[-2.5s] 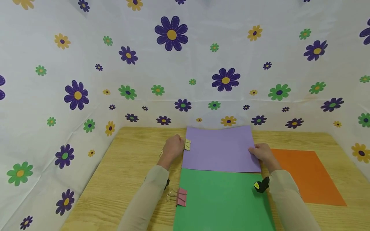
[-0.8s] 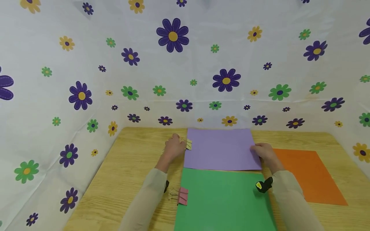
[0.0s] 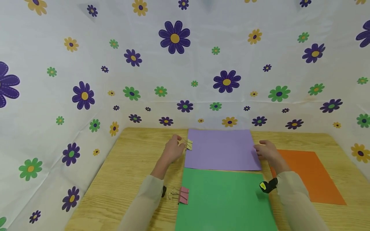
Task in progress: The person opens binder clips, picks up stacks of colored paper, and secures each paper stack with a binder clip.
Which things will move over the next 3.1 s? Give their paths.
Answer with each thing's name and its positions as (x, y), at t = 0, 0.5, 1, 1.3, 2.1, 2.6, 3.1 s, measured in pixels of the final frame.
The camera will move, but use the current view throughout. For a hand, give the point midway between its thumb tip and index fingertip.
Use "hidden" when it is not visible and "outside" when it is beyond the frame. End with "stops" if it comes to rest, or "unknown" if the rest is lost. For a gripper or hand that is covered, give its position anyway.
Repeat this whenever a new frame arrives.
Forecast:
left hand: (177, 139) (177, 140) (176, 144) (175, 146) stops
right hand: (247, 142) (248, 142) (247, 145) (248, 148) (247, 150) (247, 148) (256, 147)

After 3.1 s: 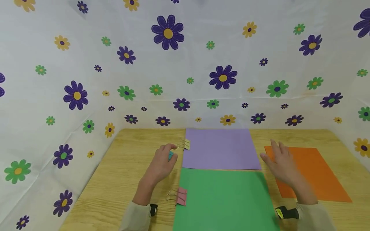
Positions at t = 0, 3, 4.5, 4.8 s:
left hand: (171, 148) (171, 156) (161, 147) (157, 144)
right hand: (256, 144) (293, 162) unknown

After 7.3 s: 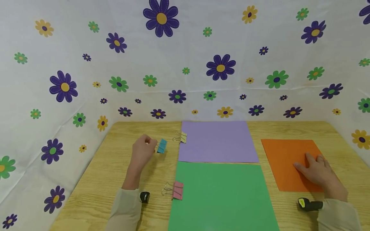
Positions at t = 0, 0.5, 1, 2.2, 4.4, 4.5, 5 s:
blue binder clip: (162, 146) (161, 146) (163, 144) (159, 135) stops
right hand: (288, 155) (288, 154) (288, 155) (289, 154) (298, 157) stops

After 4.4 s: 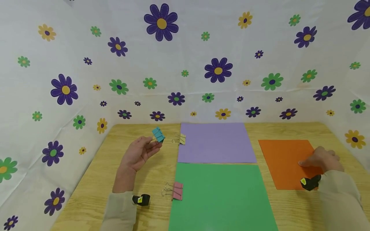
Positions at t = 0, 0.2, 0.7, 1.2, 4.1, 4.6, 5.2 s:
orange paper stack: (293, 163) (293, 163) (293, 161) (295, 162) hidden hidden (262, 140)

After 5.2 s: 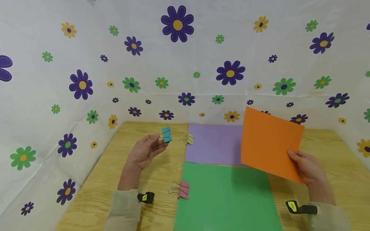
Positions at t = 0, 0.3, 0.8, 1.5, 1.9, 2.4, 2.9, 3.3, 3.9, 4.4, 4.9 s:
blue binder clip: (167, 135) (166, 134) (169, 135) (175, 138) (174, 135) (175, 135) (181, 138) (182, 138) (187, 141) stops
orange paper stack: (272, 144) (268, 144) (259, 137) (254, 138) (247, 141) (243, 144) (238, 145) (233, 146) (229, 149) stops
left hand: (156, 135) (155, 134) (158, 134) (163, 136) (163, 136) (163, 136) (169, 137) (172, 138) (176, 141) stops
right hand: (274, 148) (270, 148) (264, 141) (262, 139) (258, 141) (253, 142) (249, 142) (245, 143) (241, 145) stops

